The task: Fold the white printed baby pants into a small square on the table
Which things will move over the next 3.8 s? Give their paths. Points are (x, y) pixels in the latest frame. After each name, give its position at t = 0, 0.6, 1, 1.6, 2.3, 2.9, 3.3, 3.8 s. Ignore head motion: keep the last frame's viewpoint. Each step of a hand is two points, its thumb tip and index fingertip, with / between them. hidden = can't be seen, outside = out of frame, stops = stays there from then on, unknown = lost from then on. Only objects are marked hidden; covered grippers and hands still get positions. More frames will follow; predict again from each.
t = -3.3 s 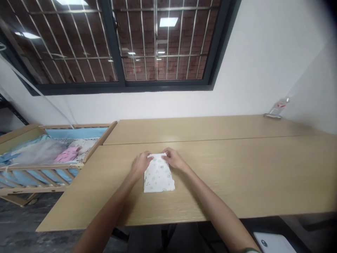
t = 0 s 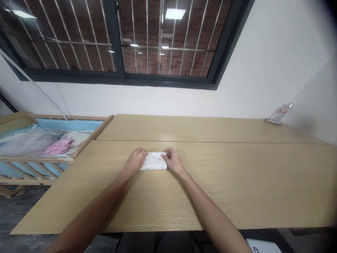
left hand: (147, 152)/(147, 153) (157, 164)/(153, 152) (152, 163)/(144, 151) (150, 167)/(150, 156) (151, 163)/(148, 155) (157, 174)/(159, 165) (164, 190)/(166, 173) (161, 177)/(163, 163)
right hand: (163, 154)/(164, 150) (154, 165)/(150, 153) (158, 161)/(159, 150) (162, 166)/(156, 153) (164, 150)/(170, 148) (160, 159)/(155, 150) (154, 164)/(148, 158) (165, 151)/(163, 143)

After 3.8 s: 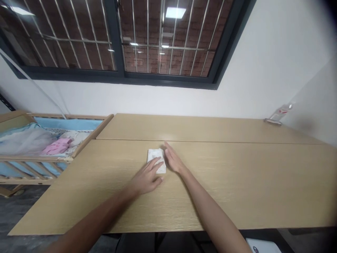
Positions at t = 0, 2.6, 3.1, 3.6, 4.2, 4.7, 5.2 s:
white printed baby pants: (156, 160) (100, 252) outside (104, 231) (148, 192) (151, 187) (153, 172)
right hand: (165, 151)/(163, 143) outside/(100, 240) outside (155, 202)/(144, 201) (170, 160)/(164, 159) (169, 162)/(163, 155) (169, 150)/(164, 144)

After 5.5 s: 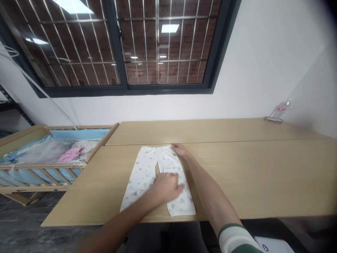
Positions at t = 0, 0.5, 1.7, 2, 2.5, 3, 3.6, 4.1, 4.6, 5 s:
white printed baby pants: (157, 172) (157, 175) (142, 182) (140, 182) (140, 182) (142, 178) (143, 183) (157, 181) stops
left hand: (183, 181)/(175, 182) (193, 209)/(189, 210) (130, 199)/(128, 218) (123, 204)/(120, 219) (120, 208)/(116, 218) (137, 230)/(136, 212) (140, 230)/(142, 211) (161, 226)/(159, 209) (144, 224)/(154, 213) (143, 226)/(154, 216)
right hand: (170, 147)/(170, 147) (170, 150)/(171, 147) (144, 146)/(144, 143) (142, 149)/(141, 146) (132, 153)/(133, 149) (127, 199)/(120, 187) (141, 153)/(141, 146) (150, 153)/(147, 146) (156, 171)/(153, 172) (163, 230)/(155, 218)

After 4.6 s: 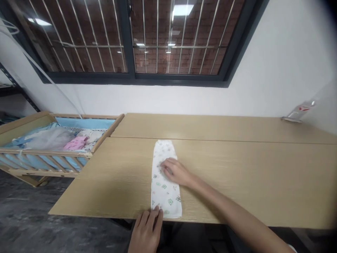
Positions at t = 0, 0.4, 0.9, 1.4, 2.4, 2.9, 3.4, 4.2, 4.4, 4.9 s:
white printed baby pants: (165, 179) (166, 179) (169, 185) (168, 169) (166, 164) (165, 166) (168, 164) (165, 154) stops
left hand: (152, 222)/(163, 211) (152, 224)/(163, 214) (158, 222)/(165, 218) (161, 151)/(162, 151) (175, 194)/(169, 182) (167, 190)/(167, 179) (157, 172)/(159, 173) (158, 151)/(157, 147) (157, 152)/(157, 149) (170, 160)/(165, 147)
right hand: (165, 168)/(161, 169) (173, 231)/(165, 218) (187, 226)/(178, 216) (174, 151)/(170, 149) (157, 175)/(150, 167) (162, 158)/(157, 149) (174, 163)/(170, 161) (173, 150)/(174, 146) (174, 150)/(176, 145) (165, 160)/(160, 149)

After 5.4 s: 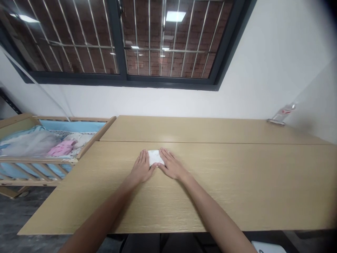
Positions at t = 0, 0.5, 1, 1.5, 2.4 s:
white printed baby pants: (155, 157) (157, 158) (159, 158) (159, 166) (158, 164)
left hand: (156, 163)/(148, 151) (156, 167)/(153, 153) (153, 159)/(153, 158) (153, 170)/(153, 162) (170, 199)/(173, 182)
right hand: (158, 164)/(159, 150) (164, 165)/(159, 152) (167, 153)/(169, 145) (164, 155)/(167, 152) (156, 167)/(150, 160)

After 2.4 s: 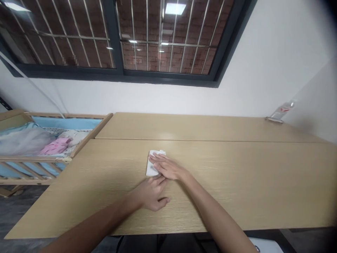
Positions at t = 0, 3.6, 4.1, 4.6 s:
white printed baby pants: (155, 163) outside outside outside
left hand: (168, 199)/(171, 181) outside unknown
right hand: (154, 166)/(147, 158) outside/(102, 247) outside (162, 229)/(151, 236)

